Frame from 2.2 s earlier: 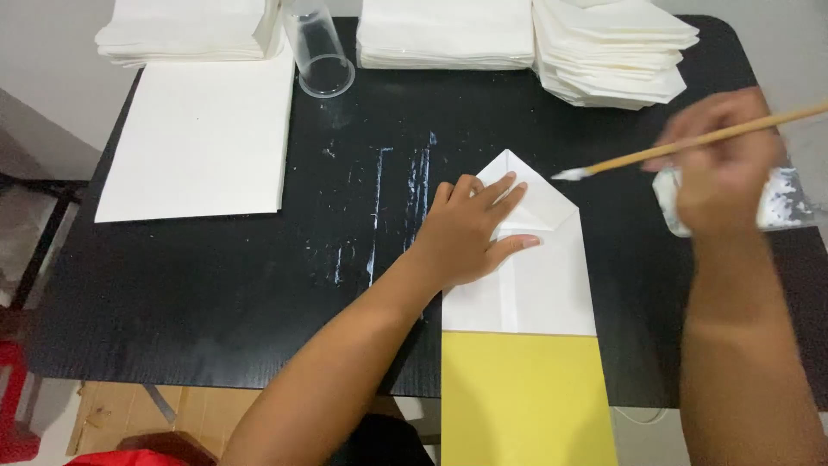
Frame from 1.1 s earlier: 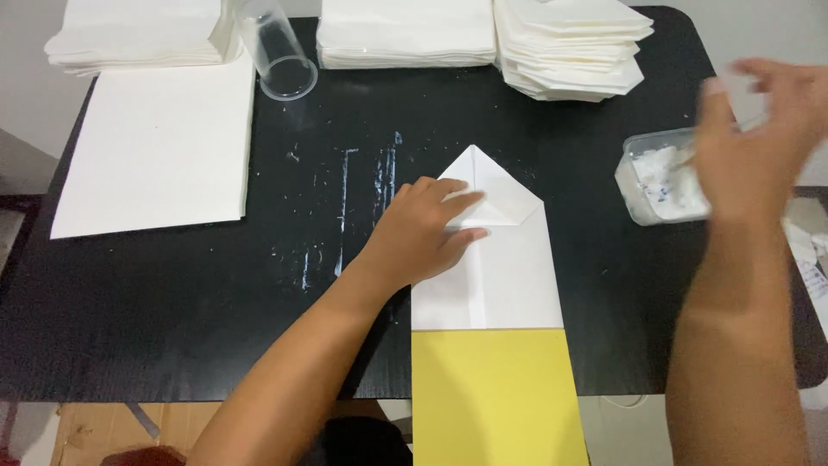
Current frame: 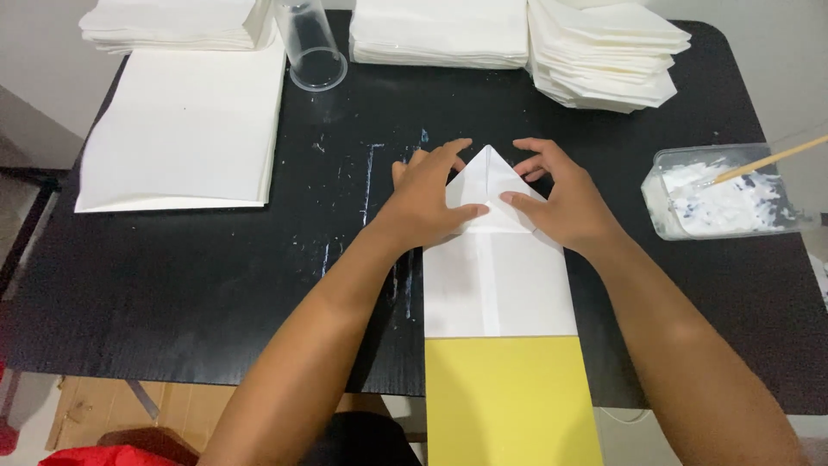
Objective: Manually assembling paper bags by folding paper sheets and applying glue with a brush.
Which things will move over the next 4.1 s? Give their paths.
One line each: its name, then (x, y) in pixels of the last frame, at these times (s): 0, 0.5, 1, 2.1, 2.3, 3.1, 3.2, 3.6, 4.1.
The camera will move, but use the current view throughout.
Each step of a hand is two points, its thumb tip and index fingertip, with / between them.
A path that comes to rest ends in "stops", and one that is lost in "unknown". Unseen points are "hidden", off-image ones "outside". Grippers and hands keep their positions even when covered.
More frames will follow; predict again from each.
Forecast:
left hand: (479, 209)/(465, 145) (481, 215)/(484, 163) (482, 215)/(488, 188) (478, 243)/(487, 198) (481, 244)/(488, 206) (478, 228)/(480, 201) (475, 228)/(480, 203) (470, 230)/(477, 208) (471, 226)/(464, 200)
right hand: (511, 199)/(517, 146) (511, 189)/(505, 154) (514, 195)/(506, 185) (510, 214)/(500, 193) (509, 215)/(500, 203) (508, 219)/(502, 203) (516, 208)/(516, 191) (508, 219)/(505, 211) (511, 211)/(509, 205)

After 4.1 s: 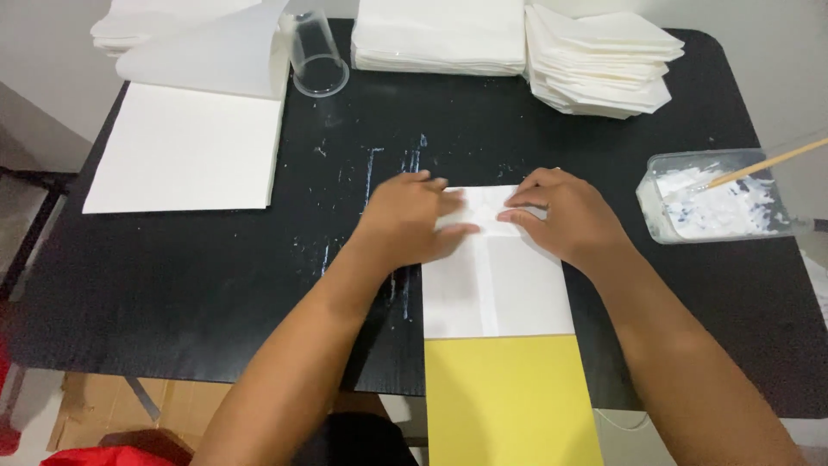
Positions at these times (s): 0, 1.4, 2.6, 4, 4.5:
left hand: (468, 227)/(463, 202) (458, 214)/(449, 186) (461, 237)/(465, 207) (474, 234)/(481, 215) (467, 233)/(483, 215)
right hand: (508, 213)/(507, 208) (506, 216)/(503, 207) (503, 235)/(506, 225) (510, 230)/(521, 225) (531, 223)/(528, 215)

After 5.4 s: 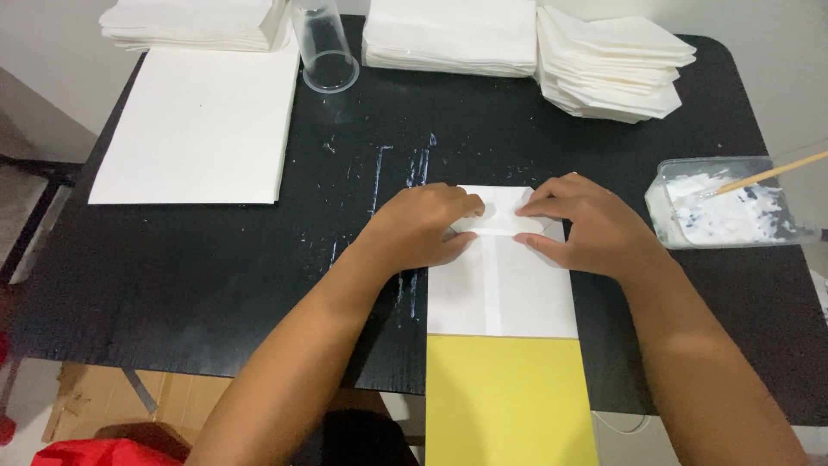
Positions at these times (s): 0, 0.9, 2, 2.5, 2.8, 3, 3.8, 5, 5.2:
folded white paper bag: (501, 261) (498, 279) (670, 93) (610, 113) (741, 101) (809, 96) (649, 24) (597, 46) (597, 46)
yellow cardboard template: (505, 370) (500, 386) (443, 123) (413, 130) (447, 123) (425, 98) (392, 29) (545, 245) (538, 251)
left hand: (470, 234)/(481, 210) (476, 214)/(477, 184) (407, 148)/(387, 121) (376, 140)/(362, 105) (353, 129)/(340, 100) (319, 105)/(298, 85) (296, 91)/(278, 62) (354, 115)/(409, 112) (393, 132)/(409, 125)
right hand: (520, 238)/(519, 215) (519, 229)/(534, 206) (778, 129)/(794, 133) (719, 127)/(718, 140) (807, 143)/outside outside (642, 43)/(693, 20) (576, 171)/(589, 160) (566, 175)/(587, 159)

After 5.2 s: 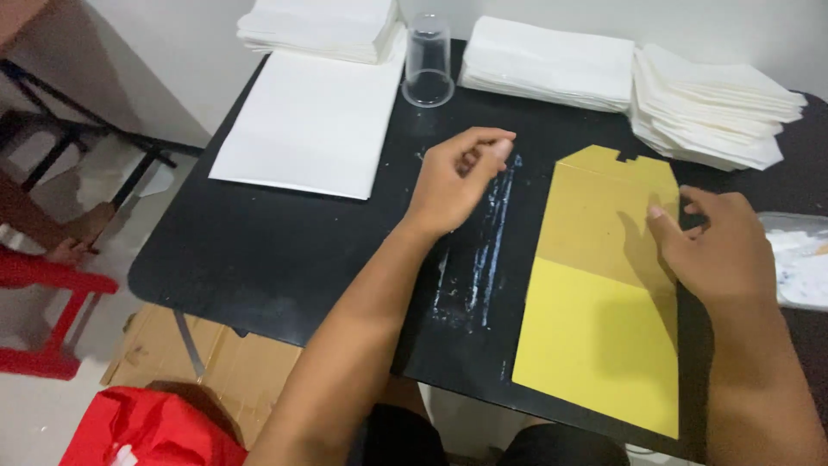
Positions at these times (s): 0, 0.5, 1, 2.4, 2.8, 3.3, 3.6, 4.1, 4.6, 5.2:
white paper sheet: (310, 123) (311, 112) (315, 123) (295, 109) (292, 118) (279, 114) (277, 110) (219, 88) (143, 138) (85, 327)
left hand: (502, 146)/(513, 141) (373, 167)/(343, 137) (308, 200)/(307, 147) (313, 154)/(314, 149) (318, 168)/(322, 167) (308, 155)/(311, 157) (303, 149)/(305, 149) (183, 124)/(194, 86) (1, 119)/(3, 102) outside
right hand: (653, 209)/(676, 196) (643, 209)/(648, 191) (642, 211)/(646, 197) (588, 187)/(581, 168) (348, 79)/(339, 47) (348, 50)/(351, 60) (355, 44)/(344, 39) (368, 49)/(350, 47) (270, 100)/(264, 112) (577, 443)/(527, 386)

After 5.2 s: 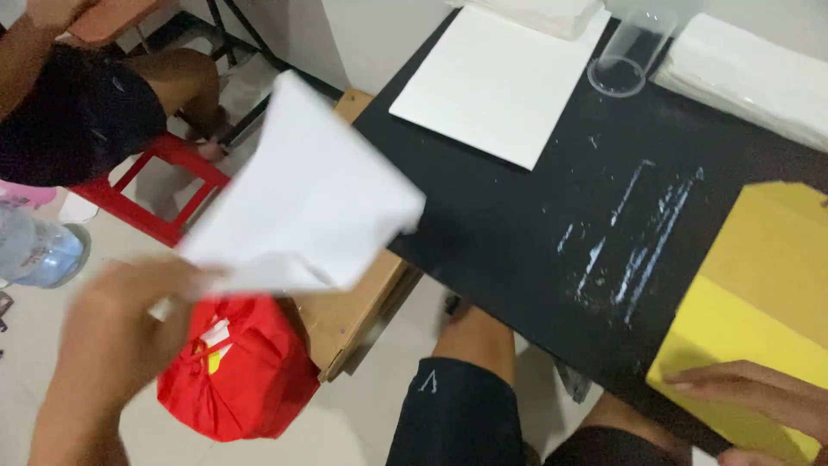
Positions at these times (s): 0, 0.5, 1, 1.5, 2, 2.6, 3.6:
white paper sheet: (308, 201) (426, 315) (629, 346) (687, 427) outside (802, 315) outside
left hand: (207, 306)/(243, 294) (426, 420)/(449, 374) outside outside outside (625, 252)/(605, 202) (762, 372)/(787, 328)
right hand: (716, 456)/(670, 386) (667, 447)/(584, 378) outside/(724, 363) (827, 462)/(665, 401) unknown

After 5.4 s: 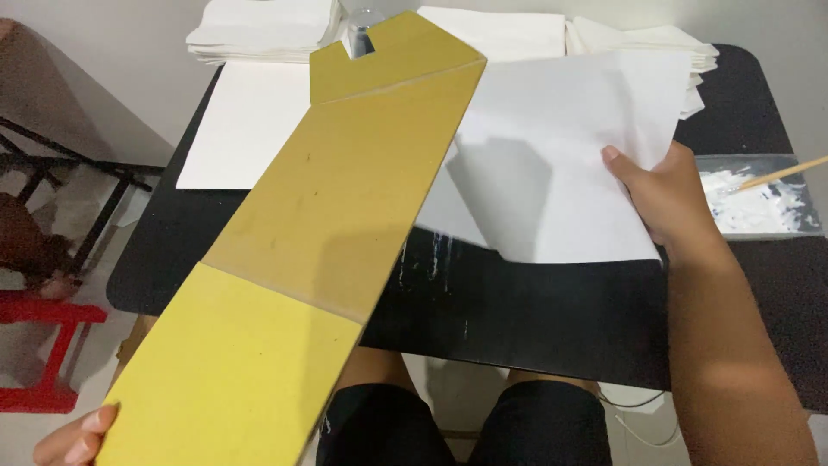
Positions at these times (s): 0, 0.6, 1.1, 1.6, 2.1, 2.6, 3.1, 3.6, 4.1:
yellow cardboard template: (291, 278) (341, 284) (469, 269) (507, 256) (505, 251) (501, 259) (507, 259) (505, 259) (500, 261)
white paper sheet: (543, 158) (531, 156) (494, 125) (499, 192) stops
left hand: (114, 447)/(147, 425) (135, 424)/(155, 412) (407, 395)/(409, 371) (467, 355)/(469, 353) (461, 357)/(467, 355) (464, 362)/(472, 354) (454, 371)/(475, 348) (482, 389)/(474, 350) (475, 388)/(466, 355)
right hand: (609, 153)/(610, 142) (538, 154)/(541, 148) (573, 185)/(585, 153) (576, 191)/(646, 109) (567, 191)/(566, 157) (576, 184)/(566, 159) stops

